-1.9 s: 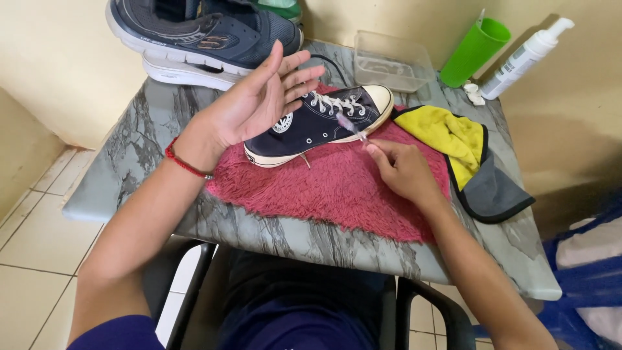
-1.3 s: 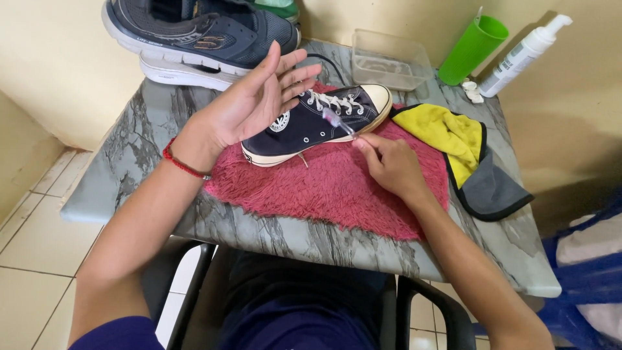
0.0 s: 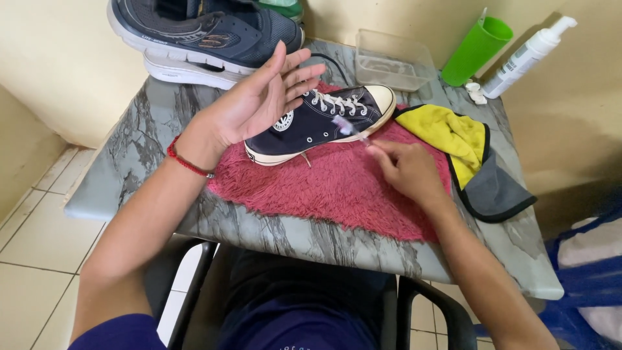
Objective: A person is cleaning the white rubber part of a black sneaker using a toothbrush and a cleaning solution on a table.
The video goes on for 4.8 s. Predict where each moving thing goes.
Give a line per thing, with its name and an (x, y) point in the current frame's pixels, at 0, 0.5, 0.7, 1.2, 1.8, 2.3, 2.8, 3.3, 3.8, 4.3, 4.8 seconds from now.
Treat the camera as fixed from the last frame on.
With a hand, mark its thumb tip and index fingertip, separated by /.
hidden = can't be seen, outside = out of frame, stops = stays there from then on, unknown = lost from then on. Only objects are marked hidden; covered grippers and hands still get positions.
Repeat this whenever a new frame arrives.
clear toothbrush with pink bristles: (363, 139) (379, 131) (366, 140) (354, 145) (375, 132) (349, 135) (349, 135) (341, 143) (341, 140) (333, 139) (323, 145)
left hand: (277, 47)/(310, 52) (277, 48)/(309, 51) (278, 48)/(309, 51) (279, 50)/(311, 52) (281, 52)/(312, 52) (281, 50)/(312, 51) (282, 51)/(311, 33) (319, 114)/(318, 98) (314, 97)/(315, 88) (314, 93)/(316, 93) (315, 101)/(317, 91)
right hand: (368, 150)/(367, 144) (387, 144)/(387, 138) (373, 152)/(371, 146) (363, 157)/(361, 150) (379, 142)/(378, 140) (358, 148)/(357, 140) (360, 145)/(358, 140) (350, 153)/(350, 161) (350, 149)/(347, 149) (340, 150)/(335, 147) (332, 156)/(326, 150)

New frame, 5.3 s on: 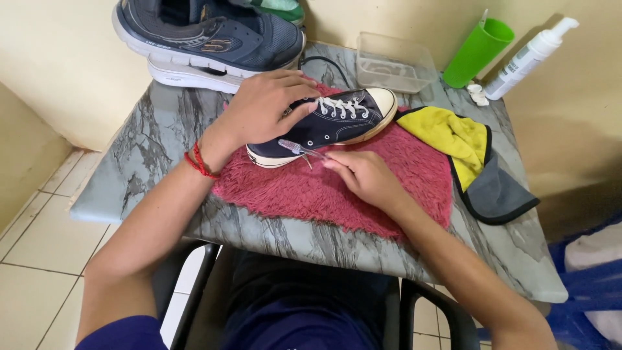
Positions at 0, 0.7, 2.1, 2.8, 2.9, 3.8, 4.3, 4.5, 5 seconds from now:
black high-top sneaker with white toe cap: (318, 122) (317, 122) (318, 122) (318, 122) (318, 122) (314, 114) (331, 122) (343, 125) (334, 120)
clear toothbrush with pink bristles: (316, 155) (344, 143) (378, 132) (356, 149) (357, 150) (399, 117) (413, 105) (414, 102) (405, 108)
left hand: (317, 104)/(317, 98) (318, 106)/(316, 98) (318, 112)/(319, 96) (314, 122)/(316, 89) (316, 123)/(318, 92) (314, 107)/(330, 86) (319, 96)/(341, 89) (333, 94)/(354, 96) (349, 97)/(350, 88)
right hand: (329, 165)/(321, 158) (353, 153)/(345, 150) (382, 144)/(376, 148) (368, 162)/(358, 164) (369, 161)/(364, 170) (409, 127)/(403, 139) (421, 116)/(413, 132) (422, 116)/(412, 130) (414, 120)/(405, 135)

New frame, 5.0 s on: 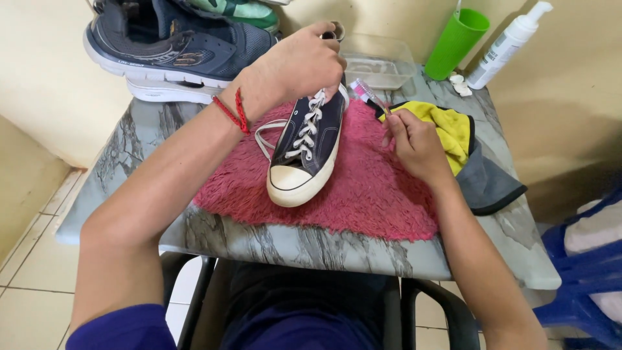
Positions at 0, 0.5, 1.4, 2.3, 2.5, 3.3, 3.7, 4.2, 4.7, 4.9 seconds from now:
clear toothbrush with pink bristles: (381, 105) (362, 138) (349, 158) (350, 153) (354, 145) (379, 71) (364, 69) (374, 74) (395, 82) (393, 81)
left hand: (327, 98)/(326, 89) (303, 108)/(333, 97) (327, 130)/(342, 97) (326, 128)/(340, 97) (325, 126)/(335, 101) (325, 125)/(333, 82) (324, 127)/(333, 83) (324, 127)/(333, 83) (323, 123)/(338, 100) (323, 125)/(331, 114)
right hand: (390, 116)/(384, 131) (375, 144)/(377, 157) (356, 160)/(366, 175) (359, 156)/(365, 170) (360, 154)/(366, 165) (386, 76)/(384, 71) (370, 72)/(373, 76) (387, 67)/(383, 74) (399, 96)/(400, 90) (398, 96)/(400, 91)

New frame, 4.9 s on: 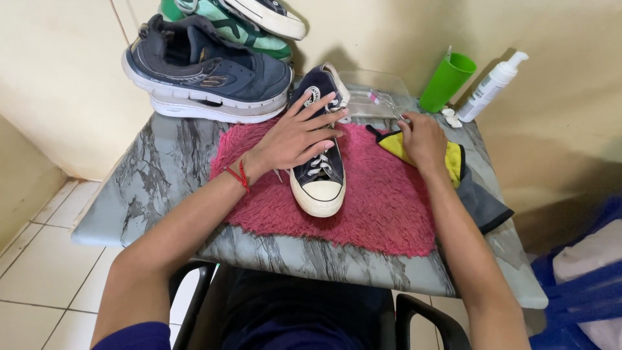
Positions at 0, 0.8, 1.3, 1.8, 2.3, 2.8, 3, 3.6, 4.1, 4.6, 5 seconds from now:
black high-top sneaker with white toe cap: (316, 142) (317, 141) (317, 140) (317, 140) (317, 140) (318, 139) (316, 138) (319, 139) (318, 139) (314, 117) (302, 117)
clear toothbrush with pink bristles: (395, 110) (349, 180) (351, 186) (364, 183) (361, 188) (353, 180) (361, 177) (359, 178) (359, 176) (353, 177) (341, 175)
left hand: (335, 144)/(341, 135) (334, 140)/(342, 132) (335, 141)/(343, 133) (335, 142)/(342, 133) (335, 142)/(344, 133) (333, 137)/(343, 107) (334, 134)/(335, 96) (348, 116)/(327, 110) (332, 123)/(320, 129) (329, 105)/(316, 110) (313, 107)/(303, 105)
right hand: (399, 123)/(400, 119) (358, 180)/(368, 187) (359, 188)/(365, 196) (376, 184)/(378, 193) (374, 190)/(378, 199) (360, 182)/(391, 189) (370, 180)/(396, 191) (368, 180)/(396, 188) (372, 179)/(377, 191) (364, 179)/(371, 189) (350, 178)/(360, 191)

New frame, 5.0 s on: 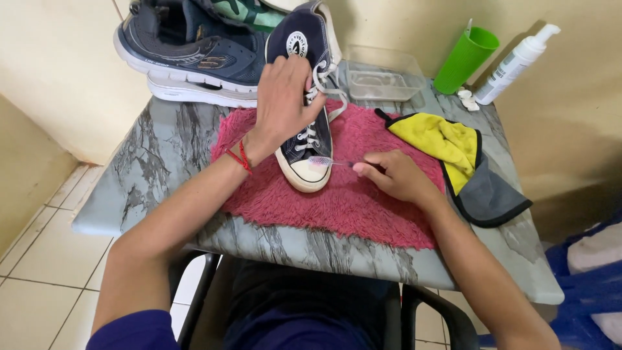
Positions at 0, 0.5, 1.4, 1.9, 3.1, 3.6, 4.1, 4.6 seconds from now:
clear toothbrush with pink bristles: (345, 163) (345, 170) (342, 171) (343, 175) (341, 169) (333, 165) (334, 175) (329, 178)
left hand: (316, 90)/(304, 89) (343, 132)/(335, 126) (342, 135)/(326, 127) stops
right hand: (355, 167)/(366, 181) (355, 171)/(361, 178) (349, 172)/(372, 179) (349, 178)/(372, 182) (349, 173)/(370, 178) (340, 168)/(368, 171) (343, 179)/(367, 180) (337, 179)/(359, 180)

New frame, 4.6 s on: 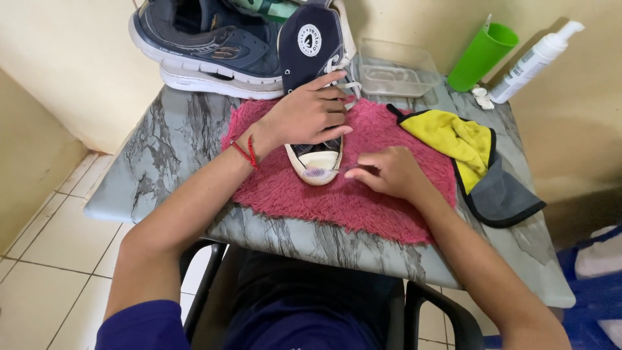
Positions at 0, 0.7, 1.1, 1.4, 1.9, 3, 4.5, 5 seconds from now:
clear toothbrush with pink bristles: (338, 172) (334, 186) (331, 187) (357, 182) (351, 180) (327, 184) (335, 182) (342, 183)
right hand: (347, 174)/(369, 176) (343, 189)/(368, 185) (339, 191)/(367, 185) (363, 185)/(390, 178) (359, 186)/(385, 177) (335, 189)/(360, 182) (344, 185)/(371, 180) (350, 187)/(381, 183)

